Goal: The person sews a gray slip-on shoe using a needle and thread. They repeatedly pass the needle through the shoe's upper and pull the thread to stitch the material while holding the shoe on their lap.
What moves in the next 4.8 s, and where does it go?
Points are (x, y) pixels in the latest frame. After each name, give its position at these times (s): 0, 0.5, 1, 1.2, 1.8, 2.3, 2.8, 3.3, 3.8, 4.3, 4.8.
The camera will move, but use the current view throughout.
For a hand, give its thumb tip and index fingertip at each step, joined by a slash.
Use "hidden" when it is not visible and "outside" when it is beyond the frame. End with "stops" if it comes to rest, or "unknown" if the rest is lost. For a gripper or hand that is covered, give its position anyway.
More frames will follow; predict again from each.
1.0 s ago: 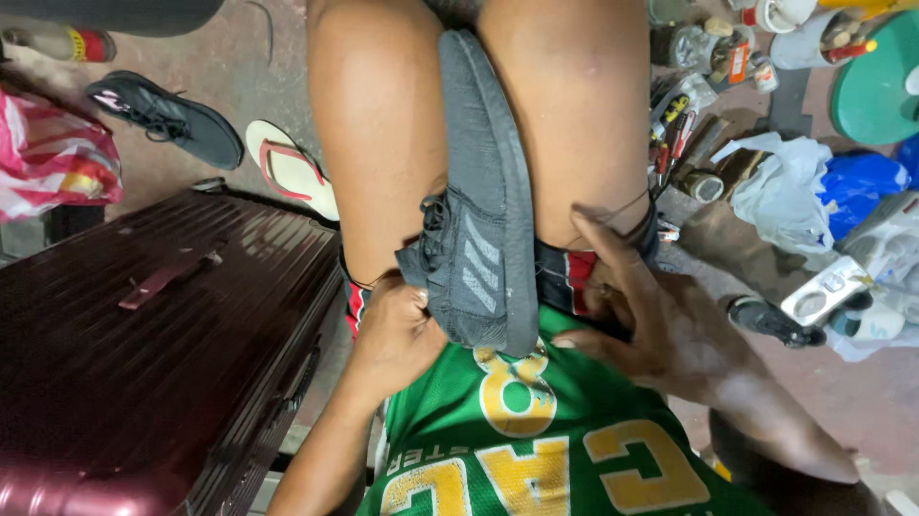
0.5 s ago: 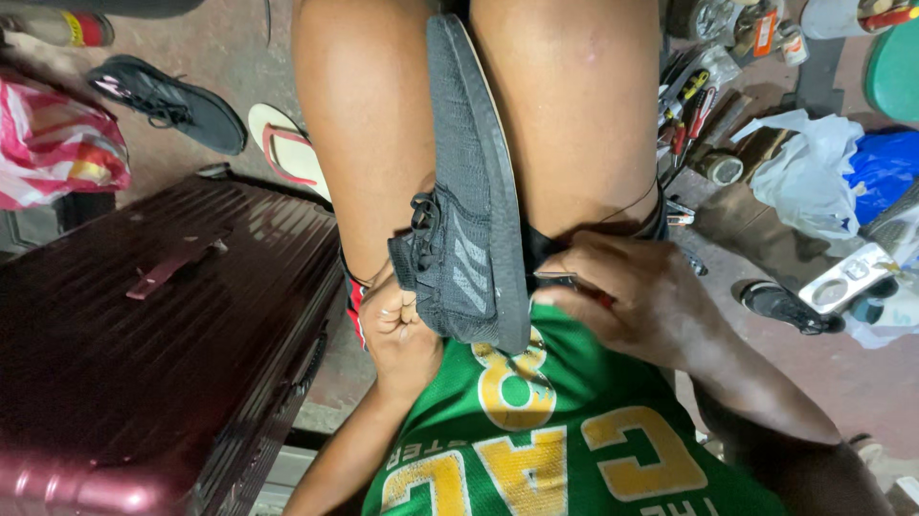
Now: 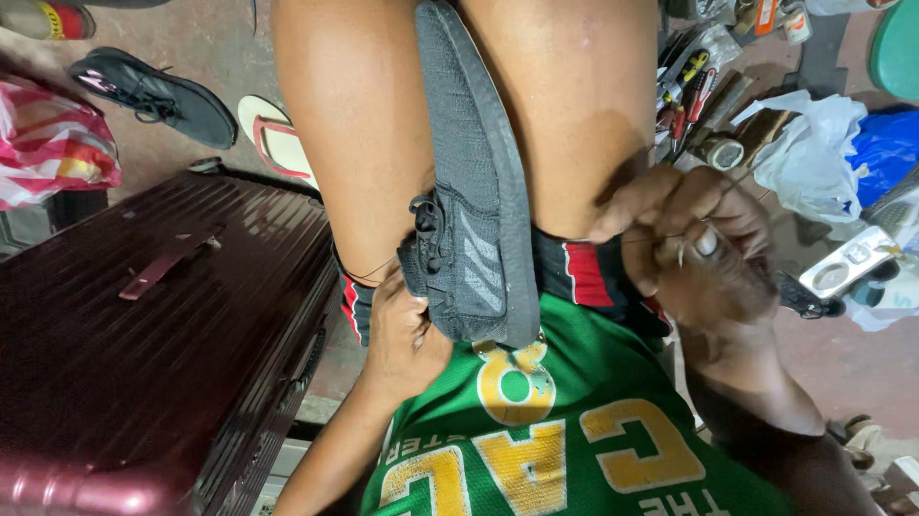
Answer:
gray slip-on shoe: (477, 193) (473, 189) (482, 185) (449, 196) (465, 200) (452, 200) (472, 191) (484, 176) (477, 175) (499, 190) (523, 173)
sewing awl needle: (684, 254) (579, 207) (598, 252) (683, 247) (485, 300) (511, 278) (553, 254) (547, 247) (526, 243) (553, 249) (572, 233)
black thread: (574, 239) (634, 150) (630, 170) (578, 221) (626, 214) (628, 205) (616, 183) (634, 142) (619, 135) hidden hidden
left hand: (465, 296)/(470, 270) (463, 295)/(463, 277) (502, 322)/(485, 289) (450, 297)/(454, 268) (414, 315)/(427, 246) (445, 310)/(444, 250) (440, 294)/(463, 264) (433, 241)/(463, 219) (474, 272)/(465, 238) (347, 299)/(355, 291) (363, 303)/(344, 277)
right hand: (697, 229)/(663, 245) (595, 193)/(608, 232) (616, 210)/(594, 240) (726, 198)/(647, 192) (512, 305)/(482, 286) (545, 289)/(513, 265) (584, 255)/(552, 243) (561, 247)/(544, 238) (512, 227)/(503, 231) (551, 247)/(550, 240) (569, 230)/(570, 228)

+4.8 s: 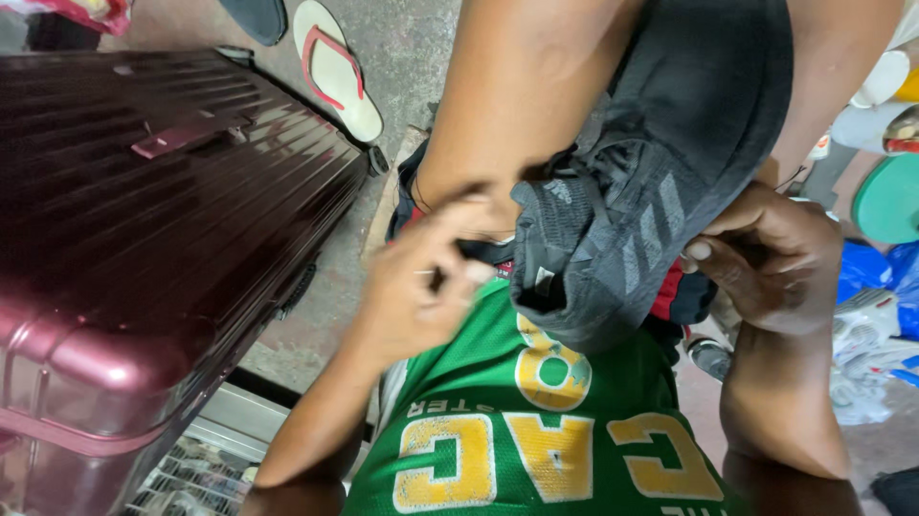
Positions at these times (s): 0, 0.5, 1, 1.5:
gray slip-on shoe: (668, 172) (635, 173) (612, 182) (606, 187)
sewing awl needle: (695, 244) (671, 250) (655, 259) hidden
left hand: (457, 245)/(452, 210) (474, 256)/(491, 271) (566, 260)/(578, 243) (560, 273)/(572, 247)
right hand: (691, 240)/(697, 238) (682, 250)/(676, 243) (663, 269)/(659, 253) (652, 266)/(658, 255)

